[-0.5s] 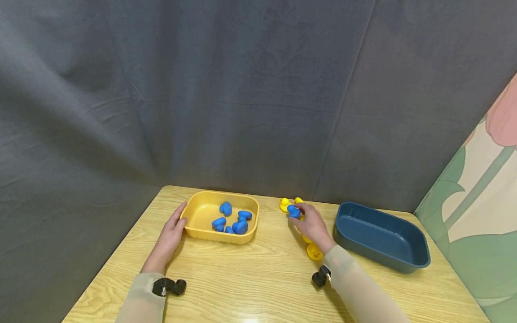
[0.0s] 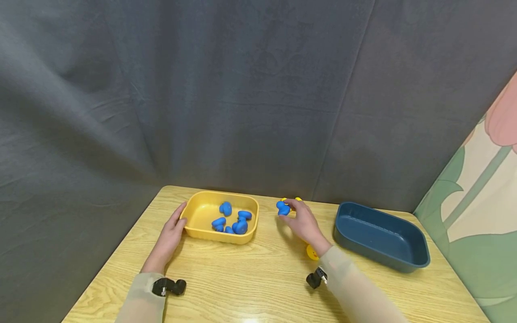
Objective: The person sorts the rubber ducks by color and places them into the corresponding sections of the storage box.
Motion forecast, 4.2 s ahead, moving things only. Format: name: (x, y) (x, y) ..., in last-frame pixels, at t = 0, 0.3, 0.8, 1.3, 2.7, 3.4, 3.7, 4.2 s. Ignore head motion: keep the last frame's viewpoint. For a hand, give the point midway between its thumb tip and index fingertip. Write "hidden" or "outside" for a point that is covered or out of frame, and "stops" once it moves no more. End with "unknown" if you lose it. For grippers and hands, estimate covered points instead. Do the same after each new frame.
blue rubber duck: (283, 208) (274, 208) (257, 213) (244, 215) (228, 217) stops
right hand: (288, 210) (279, 210) (261, 213) (248, 215) (261, 215) (283, 218) (292, 219) (311, 218)

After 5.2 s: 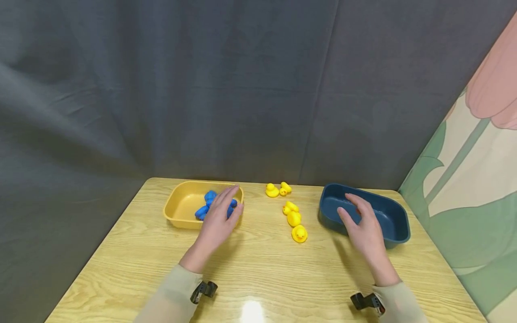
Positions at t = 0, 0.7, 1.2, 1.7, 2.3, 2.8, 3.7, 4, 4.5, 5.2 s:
dark blue plastic tray: (364, 215) (364, 215) (364, 215) (363, 216) (355, 212) (349, 212) stops
yellow rubber duck: (300, 234) (300, 234) (300, 234) (300, 234) (300, 234) (299, 238) (299, 239) (301, 230) (310, 212) (319, 220)
left hand: (247, 195) (288, 214) (303, 222) (310, 228) (310, 234) (305, 240) (305, 240) (307, 231) (316, 213) (315, 206)
right hand: (348, 202) (389, 209) (404, 217) (405, 219) (396, 213) (392, 211) (387, 216) stops

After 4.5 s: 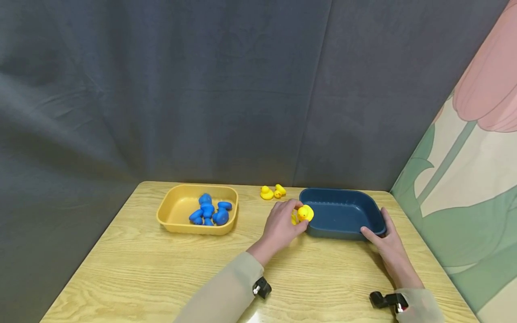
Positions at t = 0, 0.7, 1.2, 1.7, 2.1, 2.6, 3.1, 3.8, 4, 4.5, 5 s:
yellow rubber duck: (305, 214) (314, 222) stops
yellow rubber duck: (290, 220) (290, 220) (290, 220) (290, 222) (291, 227) (293, 228) (295, 219) (305, 208) (309, 209) (308, 206) (320, 204)
left hand: (311, 215) (310, 208) (301, 215) (300, 222) (298, 226) (297, 228) (299, 218) (309, 209) (313, 209) (308, 207) (296, 206)

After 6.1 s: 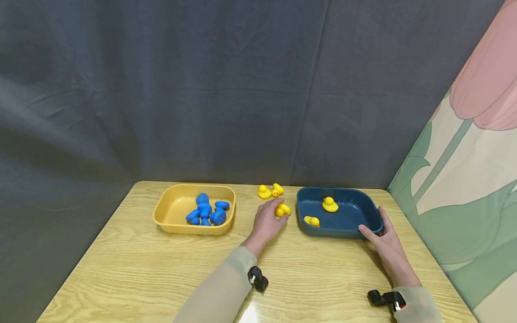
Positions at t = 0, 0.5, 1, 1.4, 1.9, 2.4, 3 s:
yellow rubber duck: (283, 210) (285, 212) (285, 213) (285, 212) (286, 207) (294, 203) (304, 206)
left hand: (291, 209) (291, 213) (290, 214) (289, 212) (290, 207) (298, 203) (309, 206)

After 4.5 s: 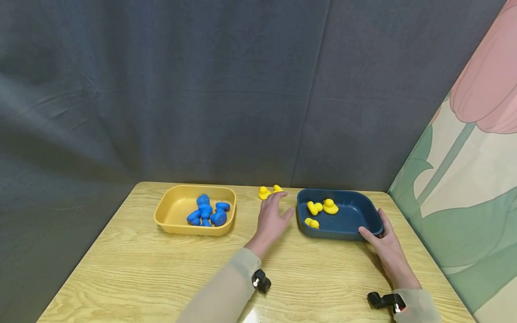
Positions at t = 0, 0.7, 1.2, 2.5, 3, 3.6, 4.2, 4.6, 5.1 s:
yellow rubber duck: (264, 193) (264, 193) (264, 193) (265, 194) (267, 197) (268, 200) (269, 198) (274, 198) (287, 200)
left hand: (296, 201) (279, 193) (275, 191) (273, 193) (274, 196) (273, 197) (273, 196) (278, 196) (292, 198)

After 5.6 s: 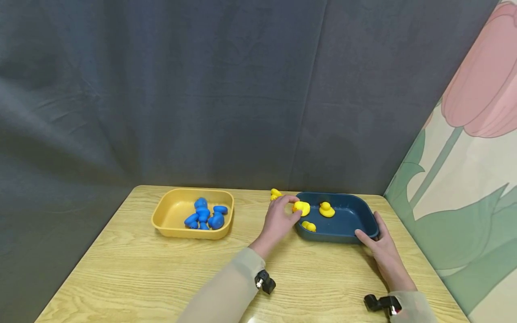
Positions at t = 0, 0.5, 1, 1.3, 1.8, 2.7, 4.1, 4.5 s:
yellow rubber duck: (301, 208) (305, 211) (308, 218) stops
left hand: (306, 206) (311, 209) (310, 207) (305, 204) (295, 196) (284, 194) (286, 200) (286, 204)

